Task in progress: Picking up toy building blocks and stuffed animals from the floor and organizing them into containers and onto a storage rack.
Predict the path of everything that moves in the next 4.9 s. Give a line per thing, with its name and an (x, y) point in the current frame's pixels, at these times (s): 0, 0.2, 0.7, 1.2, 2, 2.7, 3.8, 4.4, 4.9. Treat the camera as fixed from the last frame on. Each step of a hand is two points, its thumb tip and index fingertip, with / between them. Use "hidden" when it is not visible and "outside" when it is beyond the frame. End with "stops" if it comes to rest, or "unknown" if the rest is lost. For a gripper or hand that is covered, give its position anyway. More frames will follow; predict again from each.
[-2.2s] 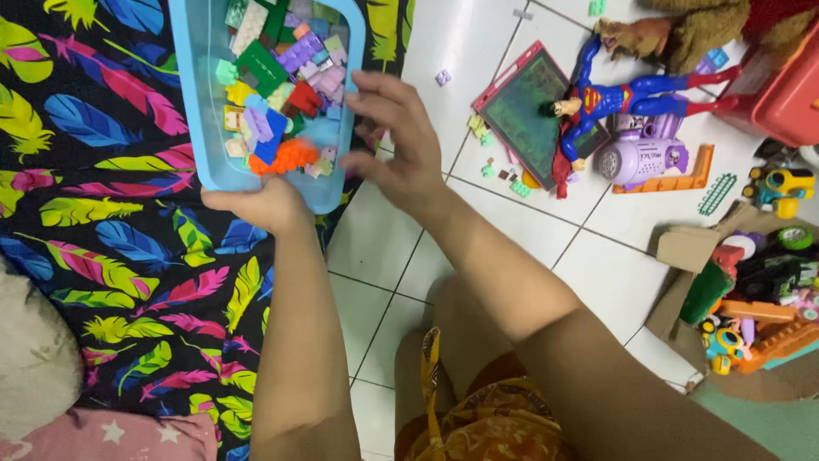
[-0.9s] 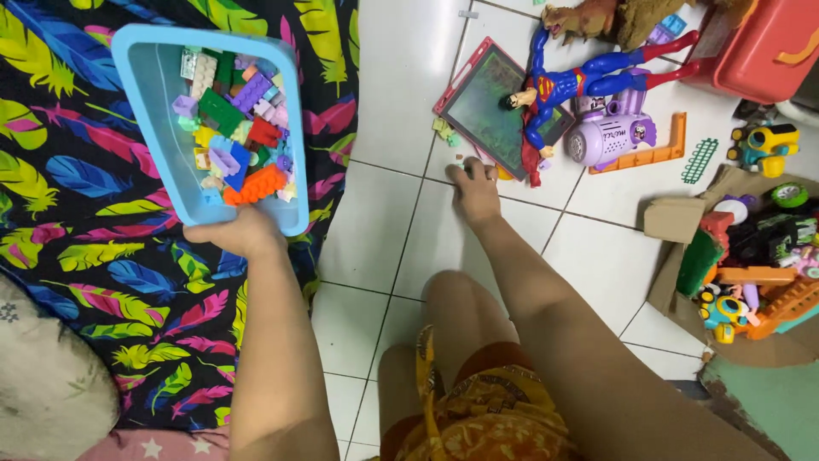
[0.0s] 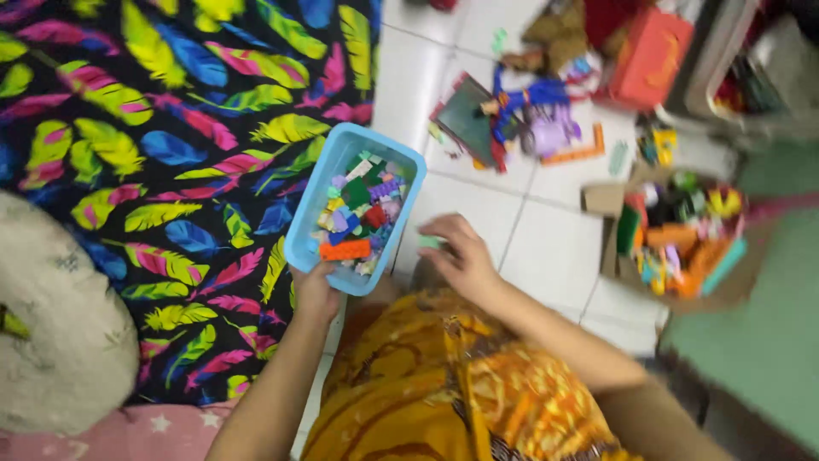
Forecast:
light blue plastic bin of blocks: (356, 209) (362, 233) (335, 263) (401, 233) (440, 203) (519, 185) (616, 188) (621, 196) (538, 192)
Superman action figure: (525, 97) (525, 97) (525, 97) (525, 97) (592, 104) outside (791, 286) stops
yellow and teal toy vehicle: (658, 145) (658, 145) (658, 145) (658, 145) (658, 145) (658, 145) (718, 133) (767, 292) (751, 304)
red-framed drawing tablet: (468, 118) (468, 118) (468, 118) (511, 128) (521, 112) stops
left hand: (334, 266)/(308, 235) (322, 286)/(304, 247) (291, 316)/(265, 279) (378, 285)/(357, 252) (408, 241)/(395, 206) (469, 209)/(467, 160) (607, 207)/(595, 167) (602, 215)/(589, 179) (517, 226)/(503, 192)
right hand: (425, 251)/(422, 232) (379, 277)/(366, 246) (437, 259)/(432, 239) (502, 171)/(506, 161) (571, 129)/(577, 126) outside (720, 152)/(728, 140) (761, 286)/(764, 280) (648, 187)/(676, 169)

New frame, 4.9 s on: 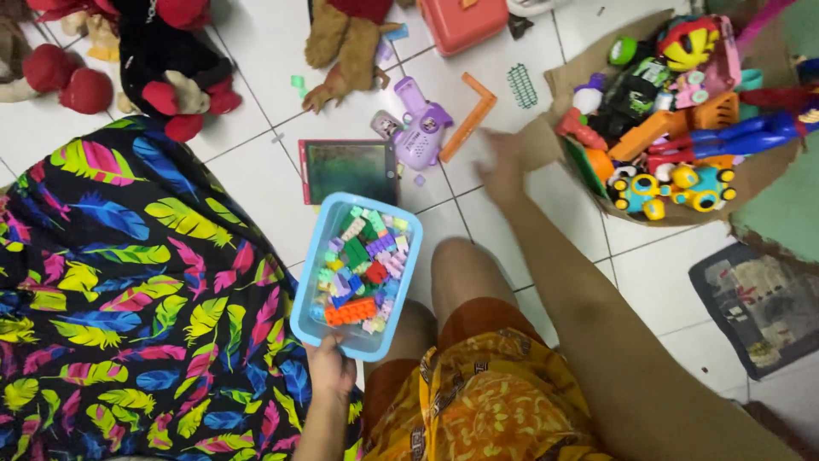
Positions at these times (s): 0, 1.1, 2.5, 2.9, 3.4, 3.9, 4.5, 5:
light blue plastic bin of blocks: (357, 275) (379, 290) (398, 292) (405, 283) (343, 291) (326, 296) (317, 290) (334, 289)
purple toy bubble gun: (420, 128) (591, 178) (640, 213) stops
orange L-shaped plastic piece: (473, 115) (473, 115) (669, 193) (753, 188) (718, 201) stops
red-framed drawing tablet: (348, 170) (348, 170) (348, 170) (348, 170) (348, 170) (354, 183) (357, 176) (407, 145)
left hand: (341, 338)/(316, 312) (353, 349)/(331, 317) (376, 352)/(349, 319) (376, 343)/(353, 312) (336, 351)/(311, 331) (319, 348)/(292, 331) (311, 346)/(285, 326) (321, 348)/(298, 316)
right hand: (475, 164)/(483, 130) (551, 224)/(596, 203) (646, 193)/(659, 195) (727, 209)/(744, 206) (437, 166)/(426, 148) (383, 180)/(376, 169) (391, 192)/(413, 183) (454, 188)/(461, 181)

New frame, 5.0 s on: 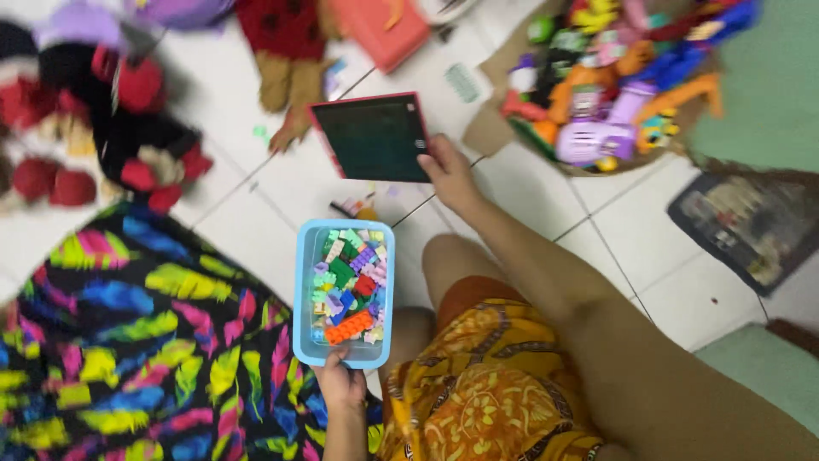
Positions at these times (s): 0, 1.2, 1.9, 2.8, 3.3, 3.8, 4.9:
light blue plastic bin of blocks: (344, 293) (491, 247) (506, 240) (432, 277) (348, 320) (347, 343) (318, 329)
red-framed drawing tablet: (371, 138) outside outside (761, 91) (761, 91) hidden hidden
left hand: (345, 352)/(318, 329) (449, 308)/(425, 264) (467, 298)/(442, 256) (407, 347)/(373, 314) (347, 386)/(320, 366) (351, 394)/(334, 384) (332, 380)/(309, 376)
right hand: (421, 157)/(425, 149) outside outside (673, 127)/(694, 95) (469, 175)/(465, 159) (393, 173)/(378, 147) (315, 243)/(304, 230)

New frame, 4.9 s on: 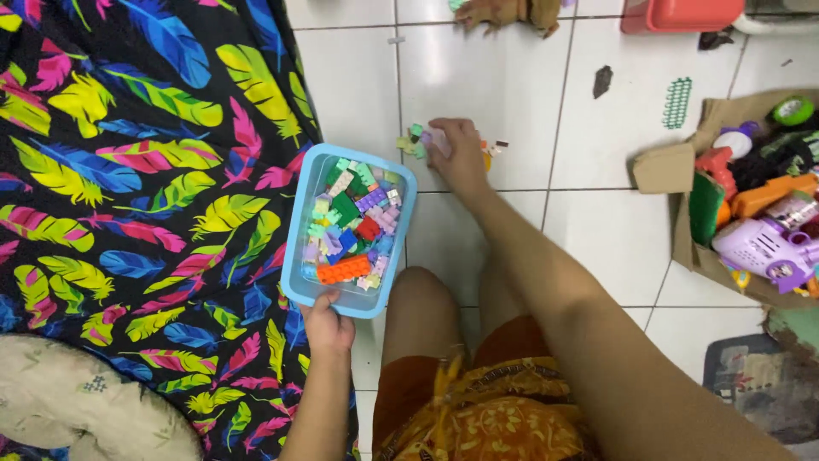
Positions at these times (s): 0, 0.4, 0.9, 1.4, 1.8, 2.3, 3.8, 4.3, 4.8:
light blue plastic bin of blocks: (349, 230) (339, 235) (356, 224) (353, 227) (360, 229) (296, 246) (317, 240) (349, 219) (350, 188)
handful of pastel green and purple blocks: (415, 141) (424, 125) (365, 181) hidden hidden hidden hidden hidden hidden
long pink block: (458, 147) (458, 147) (458, 147) (446, 167) (436, 183) (396, 158) (327, 209) stops
round yellow plastic piece: (486, 160) (486, 160) (486, 160) (486, 160) (486, 160) (486, 160) (486, 160) (486, 160) (471, 176)
left hand: (336, 296)/(308, 272) (327, 299)/(299, 276) (344, 287)/(313, 263) (340, 292)/(311, 267) (348, 293)/(313, 270) (302, 313)/(267, 289) (318, 310)/(284, 289) (341, 287)/(308, 267) (344, 262)/(315, 243)
right hand: (427, 145)/(429, 121) (429, 145)/(412, 136) (390, 223)/(366, 198) (465, 158)/(459, 150) (457, 173)/(449, 153) (403, 168)/(399, 137) (438, 192)/(426, 183) (395, 219)/(395, 201) (464, 187)/(458, 177)

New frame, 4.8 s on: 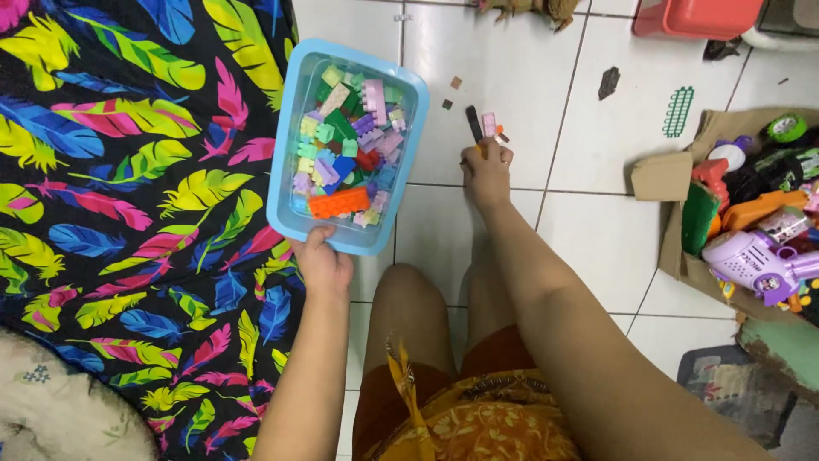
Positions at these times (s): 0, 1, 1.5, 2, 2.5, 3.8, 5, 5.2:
light blue plastic bin of blocks: (347, 147) (358, 139) (361, 131) (361, 128) (357, 137) (357, 112) (351, 108) (350, 108)
round yellow plastic piece: (482, 150) (396, 60) stops
small pink block: (489, 124) (489, 124) (446, 127) (390, 131) hidden hidden hidden hidden
flat black plastic strip: (473, 123) (473, 123) (473, 123) (473, 123) (473, 123) (481, 128) (349, 83) (349, 83)
left hand: (332, 231)/(298, 206) (341, 216)/(300, 188) (336, 203)/(308, 184) (326, 192)/(280, 184) (316, 177)/(301, 164) (343, 162)/(316, 143) (332, 154)/(312, 138) (333, 152)/(311, 140)
right hand: (465, 167)/(461, 154) (414, 167)/(422, 130) (476, 142)/(478, 120) (454, 114)/(453, 95) (442, 119)/(446, 119) (467, 129)/(480, 112) (442, 74)/(450, 64) (425, 19)/(427, 12)

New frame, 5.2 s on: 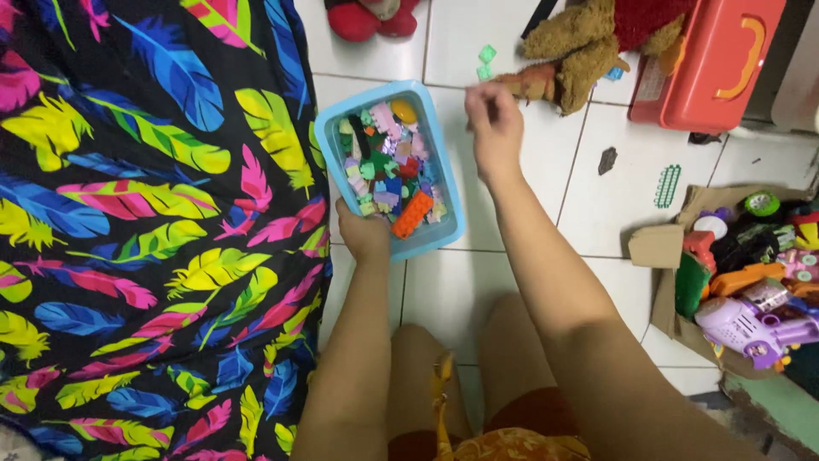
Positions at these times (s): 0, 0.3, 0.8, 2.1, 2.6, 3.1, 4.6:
light blue plastic bin of blocks: (388, 169) (387, 172) (384, 172) (429, 175) (462, 158) (461, 157) (444, 202)
brown toy dinosaur: (531, 83) (531, 83) (531, 83) (531, 83) (531, 83) (568, 127) (795, 279)
left hand: (371, 209)/(351, 198) (371, 208)/(349, 197) (368, 213)/(345, 197) (416, 222)/(384, 201) (446, 201)/(420, 181) (447, 200)/(423, 183) (436, 246)/(410, 224)
right hand: (467, 100)/(469, 94) (424, 113)/(418, 94) (430, 115)/(430, 104) (504, 236)/(504, 213) (599, 187)/(616, 168) (588, 120)/(596, 96) (760, 292)/(772, 297)

